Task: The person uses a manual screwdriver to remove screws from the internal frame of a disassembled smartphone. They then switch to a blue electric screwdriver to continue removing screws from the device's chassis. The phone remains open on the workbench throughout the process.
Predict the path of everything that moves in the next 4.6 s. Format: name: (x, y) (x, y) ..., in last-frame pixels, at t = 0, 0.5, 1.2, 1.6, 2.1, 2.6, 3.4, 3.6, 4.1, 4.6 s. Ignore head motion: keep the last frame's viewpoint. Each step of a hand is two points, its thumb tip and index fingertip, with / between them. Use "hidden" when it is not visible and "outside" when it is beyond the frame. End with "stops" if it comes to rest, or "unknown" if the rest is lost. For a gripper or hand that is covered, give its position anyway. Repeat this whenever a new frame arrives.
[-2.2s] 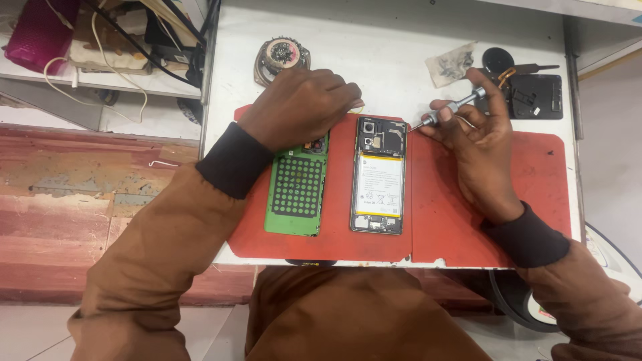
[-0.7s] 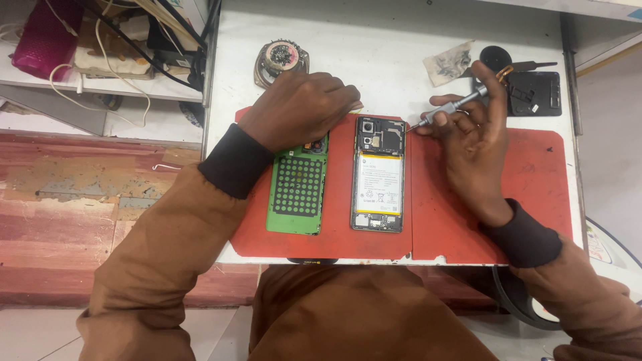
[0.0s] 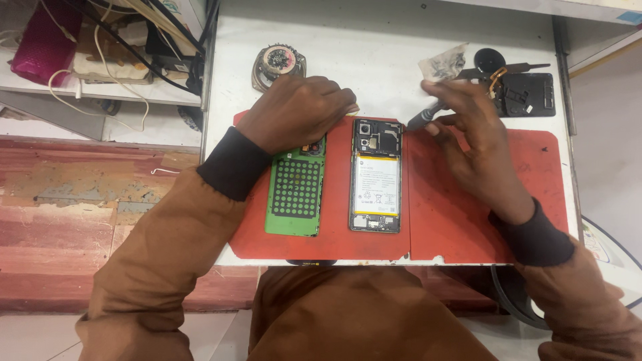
silver manual precision screwdriver: (429, 113) (424, 114) (424, 119) (426, 115) (340, 170) (358, 172) (427, 197) (426, 197) (426, 200) (427, 203)
left hand: (347, 107)/(340, 104) (348, 109)/(341, 105) (347, 105)/(339, 101) (351, 104)/(340, 100) (349, 101)/(337, 98) (344, 103)/(340, 98) (357, 240)/(371, 221) (357, 244)/(367, 225) stops
right hand: (429, 125)/(427, 84) (430, 116)/(422, 77) (439, 123)/(426, 84) (427, 127)/(433, 80) (339, 184)/(358, 128) (359, 179)/(382, 127) (420, 198)/(444, 157) (419, 199)/(444, 157) (417, 204)/(443, 160) (419, 206)/(446, 161)

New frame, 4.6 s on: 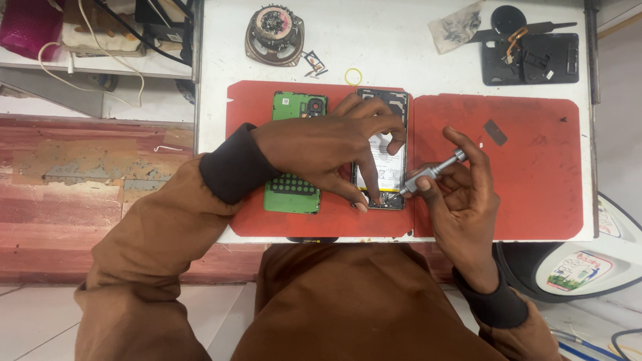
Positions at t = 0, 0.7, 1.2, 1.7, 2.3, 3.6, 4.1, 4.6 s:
silver manual precision screwdriver: (428, 174) (403, 202) (399, 203) (402, 199) (322, 144) (418, 174) stops
left hand: (357, 218)/(368, 200) (358, 216)/(369, 203) (374, 116)/(367, 110) (361, 98)/(354, 93) (347, 84)/(337, 79) (351, 95)/(341, 88) (355, 116)/(350, 107) (339, 185)/(352, 184)
right hand: (420, 178)/(450, 130) (433, 203)/(414, 186) (426, 204)/(406, 187) (403, 202)/(417, 168) (321, 152)/(342, 93) (411, 185)/(447, 131) stops

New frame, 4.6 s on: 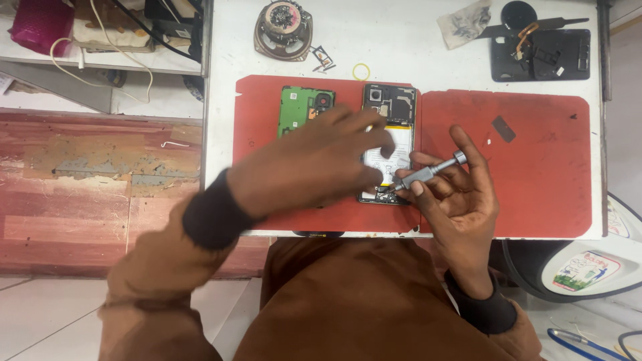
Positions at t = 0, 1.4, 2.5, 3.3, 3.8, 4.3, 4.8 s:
silver manual precision screwdriver: (427, 173) (428, 178) (399, 193) (396, 183) (324, 130) (314, 144) (315, 131)
left hand: (349, 182)/(363, 182) (358, 211)/(367, 198) (354, 213)/(365, 197) (353, 214)/(371, 197) (357, 219)/(342, 226) (372, 242)/(352, 239) (367, 247)/(354, 242)
right hand: (419, 185)/(457, 129) (415, 188)/(462, 136) (429, 192)/(401, 179) (408, 184)/(403, 155) (325, 143)/(338, 83) (315, 155)/(322, 95) (314, 142)/(331, 85)

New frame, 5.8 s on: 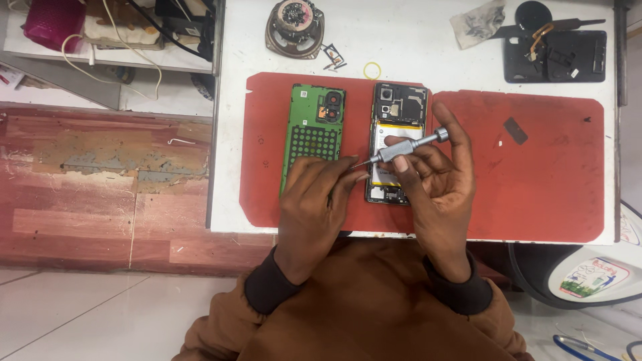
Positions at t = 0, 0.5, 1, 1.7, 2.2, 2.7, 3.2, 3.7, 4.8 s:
silver manual precision screwdriver: (404, 148) (405, 150) (416, 154) (438, 153) (475, 174) (472, 174) (472, 175) (469, 176) (475, 176)
left hand: (358, 174)/(350, 159) (352, 173)/(352, 161) (352, 173)/(353, 163) (357, 180)/(360, 170) (397, 213)/(407, 195) (398, 212)/(408, 194) (404, 212)/(412, 196) (405, 212)/(418, 194) (404, 208)/(417, 196)
right hand: (400, 160)/(441, 107) (403, 160)/(442, 109) (409, 164)/(458, 114) (436, 165)/(480, 116) (477, 177)/(514, 132) (471, 179)/(506, 135) (472, 178)/(506, 134) (467, 180)/(500, 136) (473, 181)/(509, 138)

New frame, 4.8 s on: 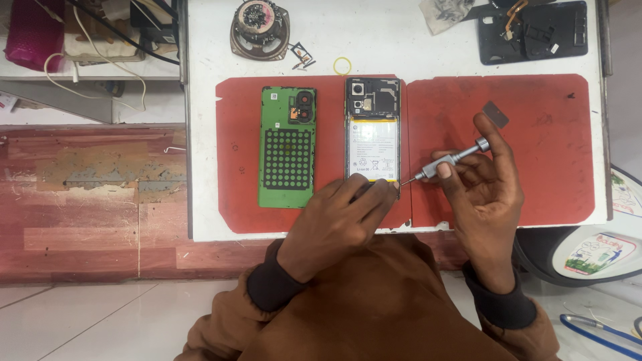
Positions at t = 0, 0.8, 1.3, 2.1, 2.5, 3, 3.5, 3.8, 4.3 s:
silver manual precision screwdriver: (447, 161) (450, 162) (448, 163) (430, 180) (421, 186) (421, 185) (418, 184) (428, 181) (420, 184)
left hand: (377, 200)/(388, 188) (375, 199)/(388, 184) (376, 200)/(387, 186) (370, 201)/(382, 184) (370, 205)/(383, 185) (374, 203)/(384, 185) (373, 205)/(386, 186) (373, 206)/(381, 189) (355, 195)/(370, 178)
right hand: (445, 166)/(480, 119) (448, 166)/(489, 120) (443, 167)/(486, 120) (426, 191)/(450, 147) (441, 193)/(438, 172) (444, 186)/(435, 168) (444, 184)/(427, 165) (437, 178)/(444, 153) (438, 184)/(429, 165)

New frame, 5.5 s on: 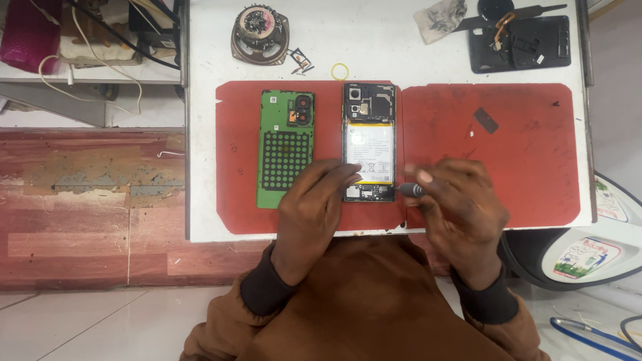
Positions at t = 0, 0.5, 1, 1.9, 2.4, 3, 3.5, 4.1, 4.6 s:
silver manual precision screwdriver: (411, 190) (437, 179) (411, 165) (428, 166) (423, 167) (405, 178) (401, 183) (402, 180) (390, 188)
right hand: (420, 187)/(424, 168) (429, 181)/(470, 147) (403, 170)/(452, 128) (421, 169)/(465, 123) (417, 170)/(459, 125) (405, 185)/(422, 148) (413, 187)/(409, 159) (423, 186)/(401, 163) (411, 189)/(393, 168)

